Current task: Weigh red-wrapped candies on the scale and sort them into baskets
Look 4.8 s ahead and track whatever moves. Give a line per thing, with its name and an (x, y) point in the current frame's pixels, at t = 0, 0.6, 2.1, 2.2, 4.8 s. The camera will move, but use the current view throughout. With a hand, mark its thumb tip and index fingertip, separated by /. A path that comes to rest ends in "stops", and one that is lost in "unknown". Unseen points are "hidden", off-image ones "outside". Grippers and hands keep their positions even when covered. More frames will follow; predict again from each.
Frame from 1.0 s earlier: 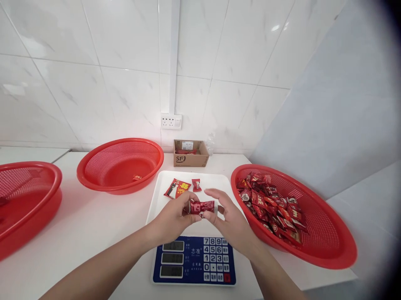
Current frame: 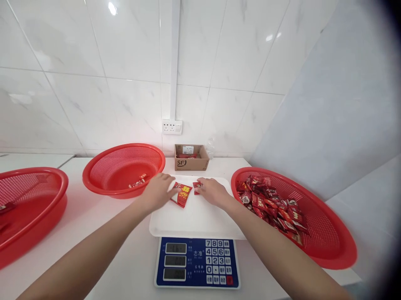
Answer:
red and yellow snack packet: (181, 194) (190, 182) (196, 192) (197, 191) (135, 171)
small red candy: (197, 187) (209, 200) hidden hidden (126, 180)
left hand: (176, 187)/(175, 181) (186, 188)/(194, 186) (203, 189)/(201, 188) (204, 193)/(202, 193) (194, 201)/(191, 187)
right hand: (197, 189)/(196, 184) (201, 192)/(203, 191) (200, 192)/(201, 194) (201, 191)/(202, 194) unknown

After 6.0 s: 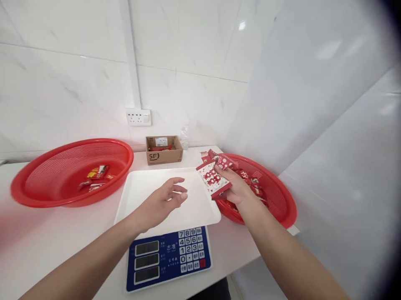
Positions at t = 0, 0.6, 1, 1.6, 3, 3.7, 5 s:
white packet with red characters: (212, 178) (167, 187) (160, 185) (164, 185) (159, 184) (152, 180) (163, 189)
red polka-dot candy: (222, 163) (188, 173) (194, 175) (196, 176) (193, 178) (193, 177) (199, 178)
left hand: (187, 193)/(186, 183) (162, 181)/(163, 170) (152, 179)/(151, 161) (163, 186)/(163, 176) (161, 179)/(162, 185) (152, 175)/(156, 177) (158, 179)/(155, 188)
right hand: (212, 166)/(210, 166) (175, 173)/(170, 172) (176, 177)/(181, 177) (174, 179)/(179, 177) (171, 183)/(175, 179) (177, 177)/(176, 179) (177, 183)/(184, 184)

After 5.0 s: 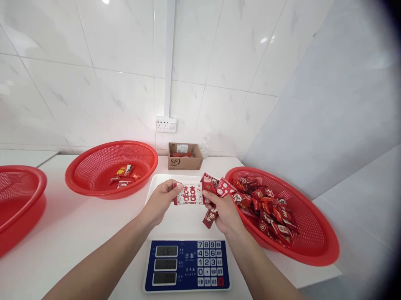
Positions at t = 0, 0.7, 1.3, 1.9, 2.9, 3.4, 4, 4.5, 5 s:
red packet with white heart: (209, 182) (215, 180) (195, 225) (188, 207) (189, 214) (183, 215) hidden hidden hidden
red polka-dot candy: (226, 188) (231, 187) (212, 229) (216, 214) (234, 214) (245, 212) (214, 215) (197, 215) (199, 218)
dark red candy packet: (210, 217) (218, 216) (221, 278) (215, 265) (224, 257) (232, 252) (214, 265) (213, 231) (219, 253)
long red stick packet: hidden hidden (194, 240) (189, 217) (204, 209) (212, 203) (190, 211) (176, 214) (180, 217)
left hand: (186, 184)/(181, 192) (181, 186)/(181, 178) (195, 229)/(191, 231) (179, 200)/(178, 211) (180, 206)/(181, 205) (182, 219)/(187, 221) (192, 208)/(195, 207) (195, 213)/(192, 203) (199, 223)/(193, 216)
right hand: (203, 190)/(209, 192) (213, 185)/(214, 185) (198, 236)/(189, 235) (205, 214)/(195, 206) (217, 212)/(214, 213) (228, 208)/(225, 208) (201, 216)/(197, 218) (200, 226)/(197, 199) (204, 213)/(202, 221)

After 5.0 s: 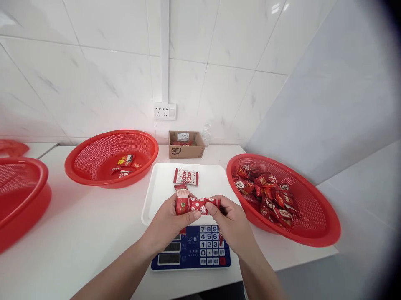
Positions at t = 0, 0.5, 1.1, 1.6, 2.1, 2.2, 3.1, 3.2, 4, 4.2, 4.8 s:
red polka-dot candy: (202, 206) (198, 202) (198, 203) (216, 199) (202, 198) stops
dark red candy packet: (221, 238) (223, 241) (224, 242) (236, 236) (234, 194) (232, 214) (201, 188) (202, 188) (206, 188) stops
long red stick packet: (182, 204) (178, 202) (177, 202) (156, 194) (163, 198) (165, 199) (169, 204) (170, 207) (197, 229) stops
left hand: (201, 210)/(195, 203) (194, 199)/(189, 198) (192, 195)/(187, 201) (161, 177)/(165, 176) (169, 184)/(170, 178) (171, 185)/(173, 181) (176, 193)/(176, 192) (182, 200)/(179, 201) (197, 227)/(181, 238) (199, 231)/(181, 241) (202, 228)/(184, 240)
right hand: (206, 200)/(204, 208) (205, 199)/(205, 214) (206, 200)/(207, 215) (220, 196)/(224, 211) (220, 186)/(219, 180) (224, 181)/(221, 175) (207, 197)/(198, 189) (203, 198)/(196, 192) (204, 222)/(216, 236) (206, 222)/(216, 239) (206, 224)/(214, 238)

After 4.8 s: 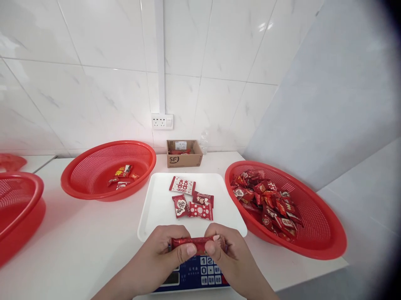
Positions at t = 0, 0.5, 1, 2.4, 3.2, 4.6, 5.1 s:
long red stick packet: (195, 244) (196, 234) (195, 231) (194, 230) (193, 225) (224, 210) (230, 201)
left hand: (200, 243)/(181, 257) (201, 233)/(188, 244) (200, 227)/(193, 239) (197, 230)/(196, 236) (198, 223)/(194, 232) (203, 212)/(200, 188) (196, 209)/(203, 195)
right hand: (203, 239)/(213, 253) (204, 224)/(214, 245) (198, 237)/(195, 230) (201, 230)/(197, 236) (207, 223)/(201, 222) (230, 208)/(233, 222) (240, 202)/(239, 211)

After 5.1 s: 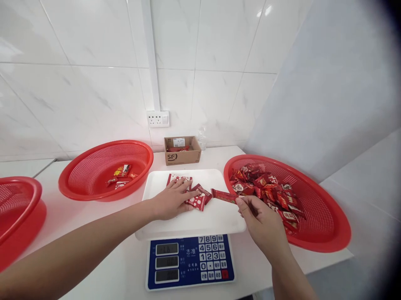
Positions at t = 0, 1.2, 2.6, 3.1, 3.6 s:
white packet with red characters: (179, 180) (179, 180) (179, 182) (169, 186) (173, 184)
long red stick packet: (228, 197) (229, 194) (246, 199) stops
left hand: (194, 207)/(201, 192) (197, 205)/(197, 183) (177, 182)/(181, 176) (171, 183)/(171, 175) (182, 212)/(182, 187)
right hand: (238, 199)/(237, 207) (237, 195)/(238, 201) (258, 199)/(257, 205) stops

